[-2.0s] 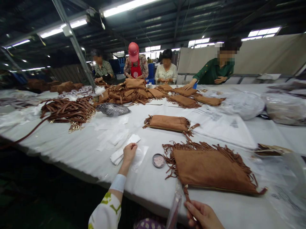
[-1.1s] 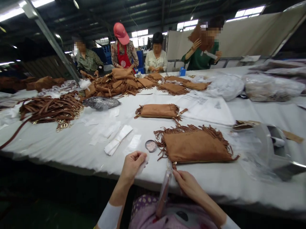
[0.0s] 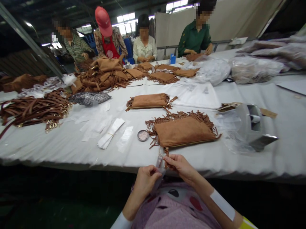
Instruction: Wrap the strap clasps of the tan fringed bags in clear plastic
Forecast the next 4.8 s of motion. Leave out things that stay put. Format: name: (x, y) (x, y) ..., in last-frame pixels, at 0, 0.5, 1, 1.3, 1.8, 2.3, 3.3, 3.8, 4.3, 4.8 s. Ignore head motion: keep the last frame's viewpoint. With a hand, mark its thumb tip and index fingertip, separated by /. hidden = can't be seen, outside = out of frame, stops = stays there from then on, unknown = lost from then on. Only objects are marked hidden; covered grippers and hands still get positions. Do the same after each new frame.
short clear plastic sleeve: (159, 175) (159, 175) (160, 174) (159, 175) (160, 179) (162, 176) (165, 169) (166, 173) (166, 171) (163, 171)
left hand: (160, 173)/(160, 175) (162, 163)/(161, 167) (162, 172)/(159, 174) (161, 173)/(160, 176) (163, 173)/(162, 176) (167, 163)/(167, 168) (171, 162)/(170, 163) (167, 159)/(167, 166) (164, 157)/(165, 164) (166, 159)/(167, 163)
right hand: (165, 156)/(166, 165) (166, 159)/(165, 168) (169, 156)/(166, 160) (168, 154)/(165, 158) (167, 155)/(166, 163) (166, 157)/(164, 165) (168, 152)/(173, 160) (169, 151)/(171, 161) (166, 157)/(170, 163) (165, 156)/(170, 164)

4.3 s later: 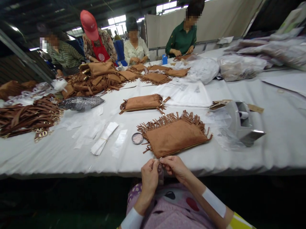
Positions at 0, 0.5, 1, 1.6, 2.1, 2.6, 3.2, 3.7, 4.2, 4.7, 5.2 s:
short clear plastic sleeve: (161, 173) (158, 173) (158, 169) (158, 165) (159, 173) (158, 164) stops
piece of clear tape: hidden hidden hidden hidden hidden hidden hidden (259, 128) (257, 145) (168, 164) (161, 162)
left hand: (157, 159)/(160, 166) (159, 161)/(161, 165) (158, 167)/(160, 160) (158, 172)/(161, 159) (149, 176)/(151, 168) (161, 162)/(162, 171) (163, 165)/(163, 172) (164, 166)/(164, 172) (162, 164)/(162, 173) (161, 165)/(163, 170) (160, 166)/(162, 169)
right hand: (159, 159)/(164, 164) (158, 158)/(164, 166) (159, 159)/(161, 165) (158, 160)/(162, 165) (159, 156)/(164, 163) (160, 156)/(164, 164) (247, 132)/(239, 134) (262, 128)/(258, 132) (263, 144)/(260, 150) (169, 163)/(171, 168) (162, 161)/(166, 168)

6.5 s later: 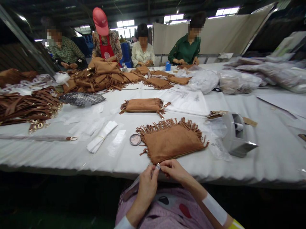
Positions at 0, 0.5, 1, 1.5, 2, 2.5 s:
short clear plastic sleeve: (157, 169) (158, 168) (159, 168) (160, 169) (165, 177) (161, 185)
right hand: (160, 167)/(159, 171) (163, 168)/(161, 170) (160, 166)/(162, 168) (163, 164)/(167, 167) (166, 156)/(164, 157) (167, 155)/(165, 152)

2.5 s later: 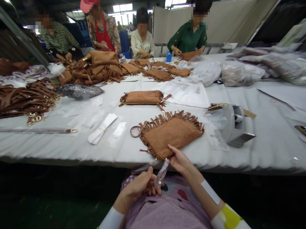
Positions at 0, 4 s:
tan fringed bag: (143, 98) (170, 126)
left hand: (154, 167)/(163, 187) (164, 136)/(168, 129)
right hand: (167, 146)/(166, 143) (178, 134)/(175, 130)

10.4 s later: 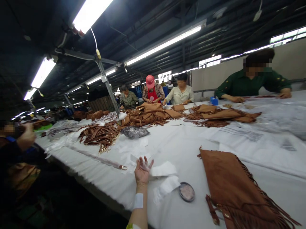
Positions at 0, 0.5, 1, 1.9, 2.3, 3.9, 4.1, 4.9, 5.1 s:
tan fringed bag: (234, 190) (234, 190) (237, 194) (241, 194) (238, 194) hidden hidden (228, 194) (228, 192)
long clear plastic sleeve: (142, 159) (146, 152) outside outside outside hidden hidden outside outside
left hand: (137, 159)/(142, 160) (142, 144)/(143, 144) (191, 219)/(189, 219) outside outside unknown

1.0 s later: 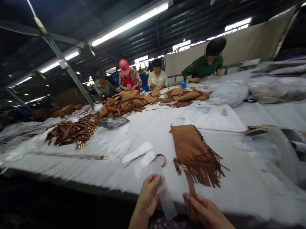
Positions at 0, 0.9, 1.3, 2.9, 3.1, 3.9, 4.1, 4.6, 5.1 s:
long clear plastic sleeve: (164, 194) (172, 205) (163, 224) hidden hidden (176, 191) (173, 198) (172, 204) (176, 208)
left hand: (159, 175)/(159, 175) (174, 189)/(169, 191) (175, 206)/(173, 206) unknown
right hand: (189, 197)/(183, 198) (188, 196)/(183, 200) (182, 181)/(178, 185) unknown

